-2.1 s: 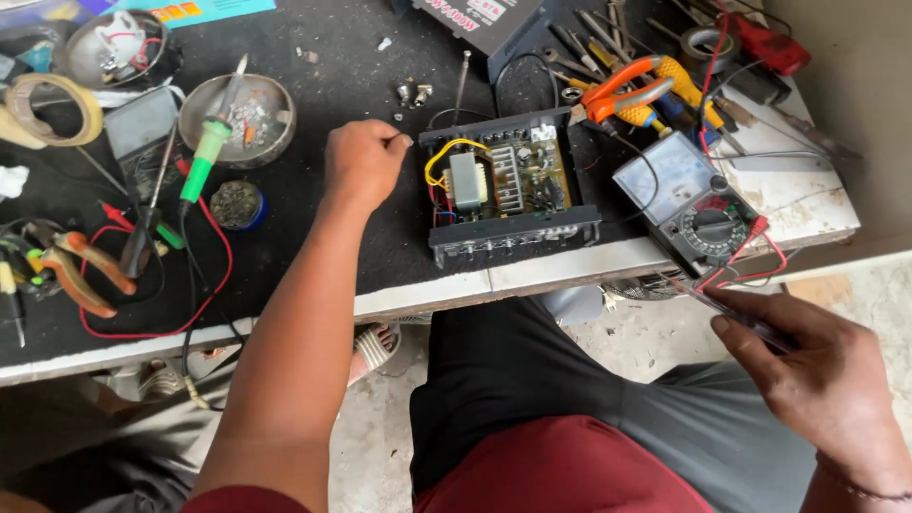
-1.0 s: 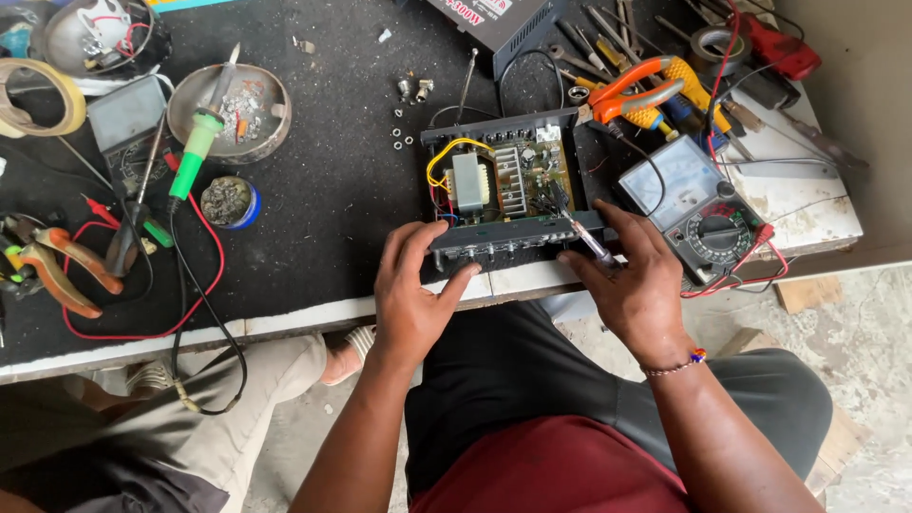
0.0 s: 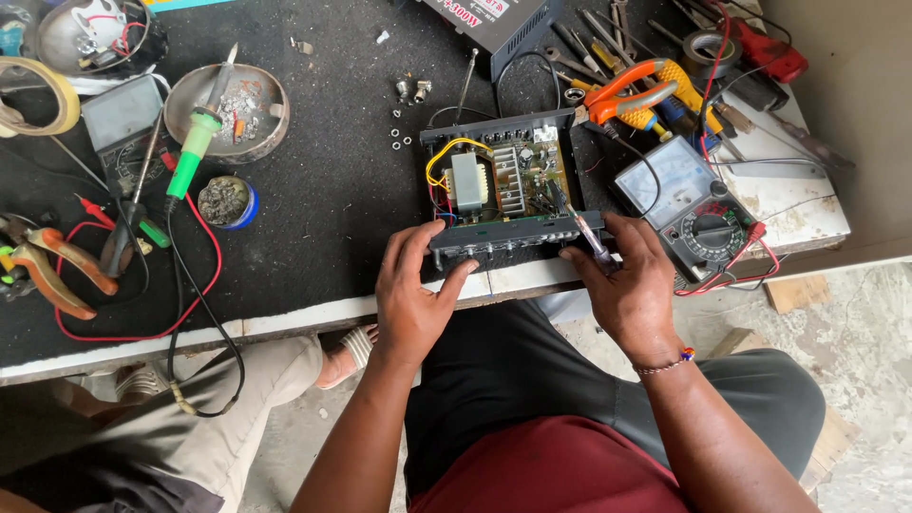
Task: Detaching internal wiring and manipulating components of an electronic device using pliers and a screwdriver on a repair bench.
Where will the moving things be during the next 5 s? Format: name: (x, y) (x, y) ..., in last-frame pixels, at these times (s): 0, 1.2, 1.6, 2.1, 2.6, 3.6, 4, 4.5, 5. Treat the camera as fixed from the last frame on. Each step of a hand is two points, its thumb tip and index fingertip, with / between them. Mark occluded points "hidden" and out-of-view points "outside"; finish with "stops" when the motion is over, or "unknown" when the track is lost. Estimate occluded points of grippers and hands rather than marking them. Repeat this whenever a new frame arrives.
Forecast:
black mini audio amplifier: (507, 188) (500, 194) (496, 199) (498, 198) (495, 201) (519, 201) (524, 200) (550, 193) (538, 153)
clear tester screwdriver: (589, 235) (601, 259) (604, 259) (604, 253) (594, 260) (664, 220) (661, 209) (692, 171) (668, 135)
left hand: (477, 261)/(444, 223) (453, 262)/(423, 216) (455, 272)/(407, 217) (503, 282)/(415, 213) (426, 263)/(397, 223) (453, 268)/(428, 226) (466, 259)/(446, 202) (477, 255)/(448, 176) (465, 196)/(432, 117)
right hand: (568, 249)/(601, 220) (583, 274)/(587, 251) (576, 289)/(574, 262) (575, 284)/(573, 261) (561, 293)/(564, 267) (619, 241)/(627, 216) (615, 244)/(629, 207) (652, 224)/(664, 166) (633, 177)/(643, 109)

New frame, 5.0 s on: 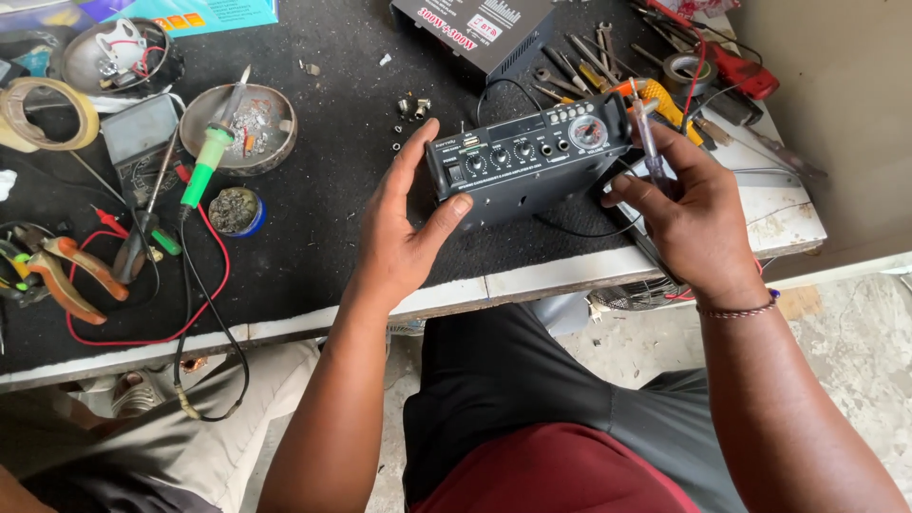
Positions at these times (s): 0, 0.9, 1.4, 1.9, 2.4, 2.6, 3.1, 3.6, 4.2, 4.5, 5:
black mini audio amplifier: (530, 162) (542, 153) (548, 150) (543, 150) (538, 150) (535, 148) (538, 148) (556, 140) (574, 132) stops
clear tester screwdriver: (647, 143) (545, 252) (521, 238) (542, 231) stops
yellow-handled screwdriver: (624, 131) (624, 131) (624, 131) (624, 131) (624, 131) (626, 124) (654, 124) (808, 133) (655, 219) (648, 214) (645, 203)
bright orange-handled pliers: (624, 93) (624, 93) (624, 93) (624, 93) (622, 84) (616, 81) (603, 55) stops
left hand: (461, 198)/(431, 127) (509, 168)/(512, 100) (521, 166)/(511, 102) (522, 160)/(528, 88) (514, 166)/(519, 97) (514, 166)/(520, 93) (512, 166)/(519, 92) (553, 150)/(538, 75) (591, 151)/(563, 86) (596, 150)/(565, 84) (599, 149)/(562, 93)
right hand: (617, 181)/(624, 120) (562, 270)/(540, 248) (551, 266)/(526, 233) (585, 235)/(577, 244) (618, 138)/(637, 131) (617, 137)/(631, 129) (661, 146)/(677, 123) (825, 214)/(831, 178) (657, 266)/(662, 230) (644, 256)/(655, 217) (653, 236)/(654, 198)

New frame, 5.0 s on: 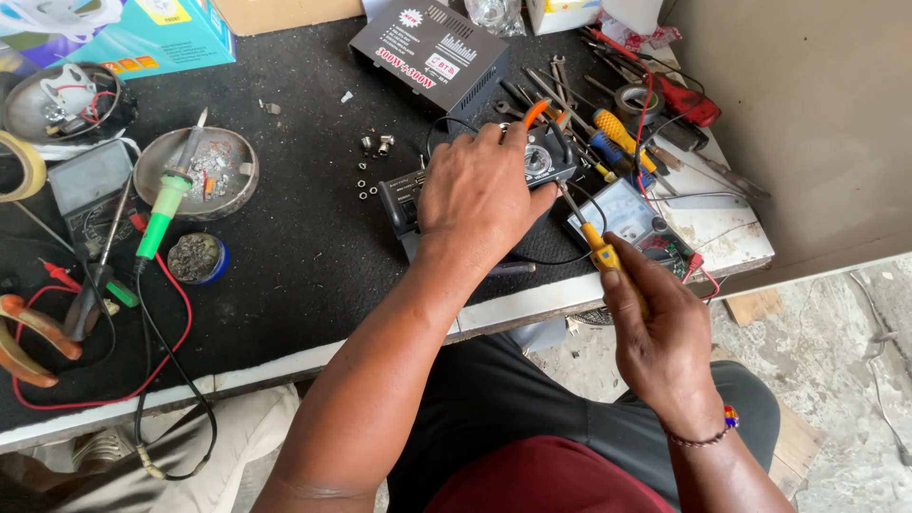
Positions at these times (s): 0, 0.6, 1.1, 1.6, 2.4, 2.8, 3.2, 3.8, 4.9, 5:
black mini audio amplifier: (536, 171) (536, 171) (534, 171) (533, 173) (409, 200) (408, 200) (404, 199) (408, 200) (489, 211) (489, 212)
yellow-handled screwdriver: (598, 247) (599, 245) (603, 248) (614, 253) (608, 252) (614, 250) (613, 258) (667, 206) (587, 178) (584, 177)
left hand: (555, 187)/(517, 134) (552, 188)/(516, 135) (551, 186)/(514, 136) (551, 190)/(516, 132) (537, 189)/(568, 131) (540, 187)/(569, 165) (537, 183)/(560, 188) (548, 182)/(560, 186) (367, 125)/(365, 106) (345, 157)/(345, 142)
right hand: (610, 273)/(609, 235) (605, 261)/(617, 218) (608, 264)/(612, 229) (612, 265)/(626, 219) (609, 270)/(613, 233) (612, 267)/(618, 229) (614, 269)/(615, 230) (646, 244)/(624, 211) (549, 218)/(567, 188) (548, 218)/(567, 187)

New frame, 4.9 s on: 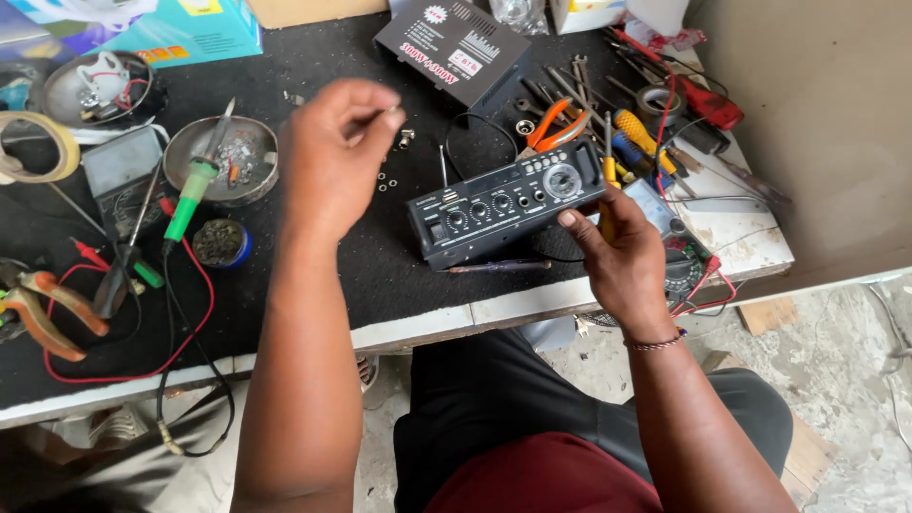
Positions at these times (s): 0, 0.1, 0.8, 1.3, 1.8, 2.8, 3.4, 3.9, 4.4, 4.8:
black mini audio amplifier: (507, 207) (508, 208) (511, 205) (506, 185) (509, 181) (512, 187) stops
yellow-handled screwdriver: (610, 174) (610, 173) (611, 170) (649, 186) (571, 264) (558, 275) (556, 285) (560, 279) (564, 280) (563, 288)
left hand: (394, 117)/(393, 98) (369, 148)/(370, 134) (386, 138)/(394, 128) (493, 207)/(496, 161) (507, 203)/(498, 165) (504, 209)/(498, 165) (504, 217)/(498, 172) (504, 214)/(498, 173) (504, 216)/(500, 172) (502, 222)/(501, 177)
right hand: (568, 215)/(587, 186) (567, 215)/(587, 185) (574, 210)/(589, 193) (634, 210)/(701, 157) (566, 285)/(570, 254) (570, 306)/(568, 254) (573, 300)/(556, 290) (569, 297)/(575, 264) (576, 306)/(588, 269) (599, 304)/(574, 274)

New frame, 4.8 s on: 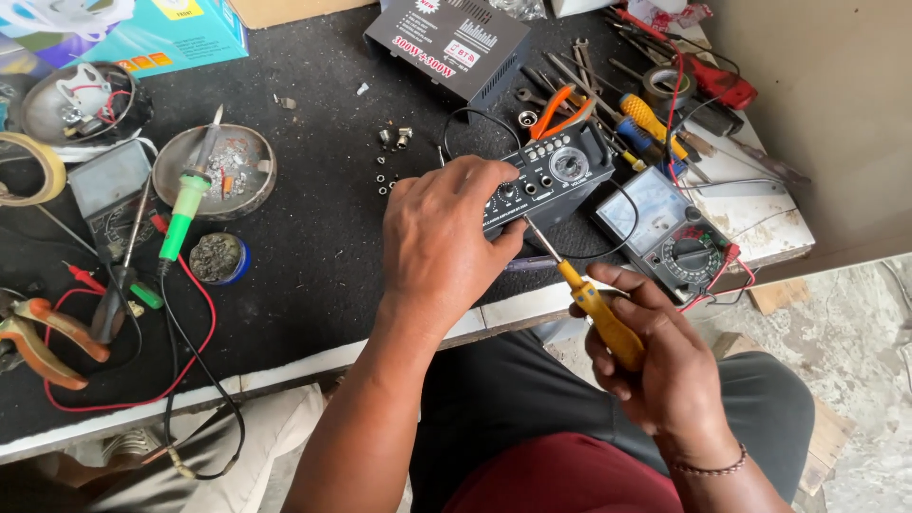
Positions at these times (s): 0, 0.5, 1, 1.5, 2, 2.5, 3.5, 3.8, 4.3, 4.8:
yellow-handled screwdriver: (581, 289) (580, 269) (588, 283) (580, 285) (582, 277) (583, 279) (584, 283) stops
left hand: (515, 225)/(512, 178) (519, 225)/(514, 181) (516, 221)/(513, 181) (518, 220)/(514, 178) (517, 217)/(514, 176) (518, 221)/(512, 176) (519, 220)/(514, 177) (518, 223)/(513, 180) (519, 222)/(514, 178) (522, 222)/(543, 171)
right hand: (621, 305)/(592, 273) (595, 303)/(593, 277) (591, 309)/(599, 277) (591, 312)/(590, 275) (595, 303)/(590, 268) (591, 305)/(592, 269) (591, 308)/(589, 262) (592, 298)/(600, 254) (584, 301)/(589, 262) (585, 300)/(589, 263)

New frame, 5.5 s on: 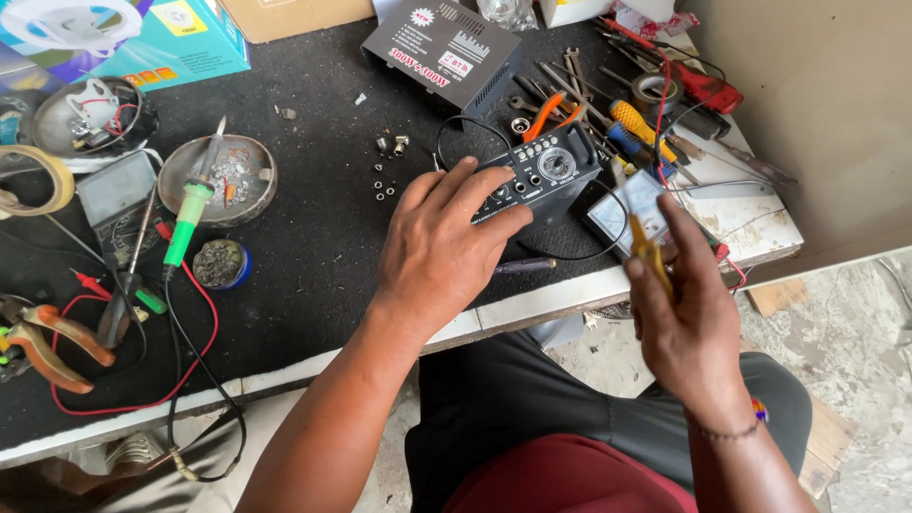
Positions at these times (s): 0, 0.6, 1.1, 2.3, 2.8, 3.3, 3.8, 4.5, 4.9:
black mini audio amplifier: (522, 194) (522, 190) (524, 192) (542, 184) (506, 205) (508, 206) (509, 202) (495, 197) (495, 197)
yellow-handled screwdriver: (643, 245) (612, 153) (613, 153) (612, 156) (610, 151) (612, 152) (611, 159) (511, 313) (504, 312)
left hand: (497, 210)/(523, 218) (506, 215)/(523, 218) (506, 221)/(535, 216) (532, 227)/(543, 214) (368, 190)/(369, 182) (389, 172)/(390, 169) (465, 243)/(469, 183) (463, 229)/(444, 188) (463, 232)/(444, 190)
right hand: (636, 264)/(666, 197) (572, 184)/(593, 152) (571, 184)/(592, 150) (571, 186)/(593, 155) (572, 180)/(591, 152) (572, 182)/(593, 154) (568, 178)/(598, 125) (519, 346)/(507, 301) (509, 343)/(499, 301)

